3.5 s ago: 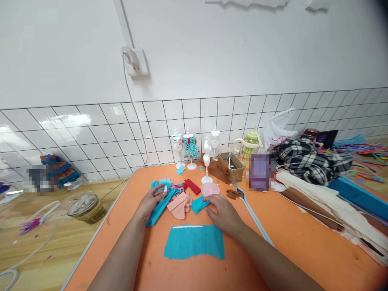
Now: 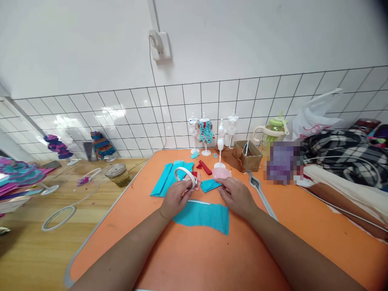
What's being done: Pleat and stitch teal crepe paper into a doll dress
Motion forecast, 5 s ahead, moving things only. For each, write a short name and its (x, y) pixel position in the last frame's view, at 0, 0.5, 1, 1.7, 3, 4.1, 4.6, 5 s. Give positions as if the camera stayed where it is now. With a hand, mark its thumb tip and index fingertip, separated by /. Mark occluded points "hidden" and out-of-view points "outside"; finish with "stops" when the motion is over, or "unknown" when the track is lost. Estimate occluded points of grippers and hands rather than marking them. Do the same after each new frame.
white tape roll: (184, 177) (198, 189) (199, 189) (199, 192) (198, 192) (180, 180) (190, 182) (197, 192)
teal crepe paper strip with taped edge: (203, 216) (203, 216) (203, 216) (203, 216) (203, 216) (197, 196) (207, 199) (210, 198)
left hand: (193, 190)/(195, 186) (203, 206)/(207, 202) (205, 204)/(206, 201) (201, 203)/(206, 203) (205, 203)/(202, 204) (188, 182)/(188, 180) (197, 191)/(202, 182) (206, 204)/(204, 207)
right hand: (220, 188)/(215, 182) (211, 195)/(208, 192) (215, 192)/(211, 191) (211, 200)/(210, 202) (211, 197)/(210, 199) (192, 203)/(194, 195) (214, 192)/(207, 184) (209, 197)/(204, 195)

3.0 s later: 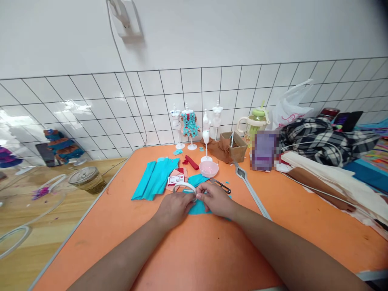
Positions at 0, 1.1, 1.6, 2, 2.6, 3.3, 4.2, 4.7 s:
white tape roll: (185, 192) (165, 180) (174, 182) (183, 191) (186, 194) (185, 192) (185, 193) (185, 190)
teal crepe paper strip with taped edge: (199, 208) (183, 196) (193, 199) (197, 197) (199, 201) stops
left hand: (193, 202)/(190, 203) (173, 182)/(173, 180) (183, 191)/(188, 180) (193, 204)/(192, 207) (196, 207)/(194, 208) (195, 206)/(195, 209) (195, 206)/(193, 209) (196, 204)/(197, 207)
right hand: (199, 195)/(197, 198) (179, 204)/(180, 195) (201, 190)/(193, 182) (196, 196)/(190, 194) (201, 195)/(196, 198) (197, 195)/(194, 196) (196, 199)/(195, 197) (197, 195)/(192, 190)

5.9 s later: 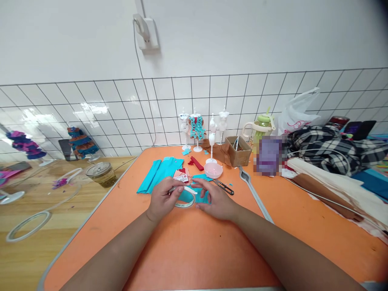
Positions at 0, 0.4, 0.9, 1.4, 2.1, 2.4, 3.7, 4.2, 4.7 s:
white tape roll: (184, 197) (189, 180) (181, 179) (187, 175) (172, 170) (175, 171) (171, 177) stops
left hand: (183, 187)/(185, 187) (181, 178)/(183, 192) (187, 179)/(188, 187) (194, 185)/(194, 190) (180, 178)/(177, 168) (185, 182)/(183, 171) (191, 185)/(183, 169) stops
right hand: (197, 206)/(191, 191) (202, 190)/(201, 191) (198, 195)/(191, 184) (197, 192)/(200, 197) (223, 185)/(229, 186) (234, 185)/(226, 177) (195, 192)/(192, 199) (196, 192)/(194, 201) (196, 192)/(195, 201)

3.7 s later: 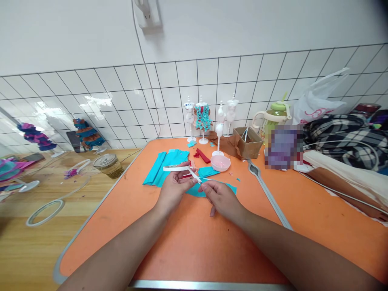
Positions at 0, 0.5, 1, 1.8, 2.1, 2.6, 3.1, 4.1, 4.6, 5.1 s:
left hand: (198, 178)/(189, 161) (198, 180)/(190, 162) (199, 180)/(191, 163) (202, 185)/(197, 168) (203, 188)/(198, 169) (196, 178)/(190, 163) (202, 185)/(196, 168) (199, 180)/(190, 162) (200, 181)/(192, 164) (202, 182)/(193, 164)
right hand: (202, 185)/(198, 192) (203, 185)/(201, 194) (203, 185)/(202, 194) (207, 183)/(206, 187) (209, 186)/(210, 190) (208, 183)/(205, 192) (207, 184)/(206, 195) (208, 182)/(208, 194) (208, 183)/(208, 195) (206, 183)/(211, 194)

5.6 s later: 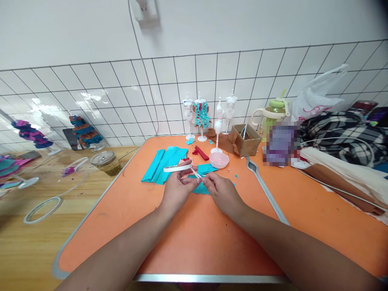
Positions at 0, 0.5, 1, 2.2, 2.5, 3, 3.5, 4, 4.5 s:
white tape roll: (177, 168) (176, 166) (185, 169) (177, 166) (178, 167) (175, 166) (183, 169) (178, 167) (178, 167)
black thread snips: hidden hidden (217, 177) hidden hidden (224, 172) (218, 177) hidden hidden
left hand: (202, 178)/(192, 161) (197, 177)/(191, 161) (203, 185)/(199, 166) (201, 182)/(193, 160) (203, 182)/(193, 160) (200, 181)/(192, 160) (205, 187)/(198, 165) (203, 185)/(193, 160) (203, 186)/(194, 159)
right hand: (204, 178)/(207, 188) (211, 172)/(213, 180) (208, 179)/(206, 177) (201, 183)/(202, 191) (202, 183)/(203, 191) (212, 178)/(209, 172) (209, 177)/(208, 169) (204, 185)/(207, 193) (202, 185)/(204, 193)

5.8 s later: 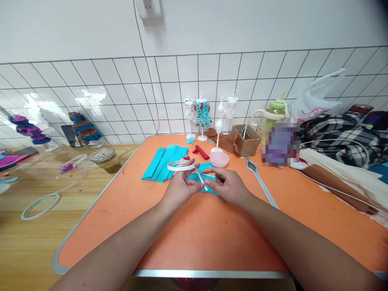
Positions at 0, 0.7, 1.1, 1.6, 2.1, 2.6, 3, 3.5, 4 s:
white tape roll: (181, 166) (187, 168) (190, 167) (187, 167) (188, 168) (190, 170) (184, 168) stops
black thread snips: (221, 179) (219, 170) (218, 171) (218, 172) (218, 176) (219, 175) hidden hidden hidden
left hand: (206, 184)/(196, 159) (200, 172)/(202, 173) (203, 178)/(200, 166) (200, 176)/(198, 165) (203, 178)/(199, 166) (204, 180)/(200, 167) (200, 176)/(194, 163) (202, 178)/(197, 164) (202, 176)/(194, 162)
right hand: (209, 179)/(207, 175) (209, 179)/(212, 180) (206, 178)/(209, 180) (205, 178)/(208, 181) (206, 179)/(208, 182) (209, 178)/(209, 177) (213, 172)/(217, 188) (208, 176)/(212, 192) (209, 174)/(209, 191)

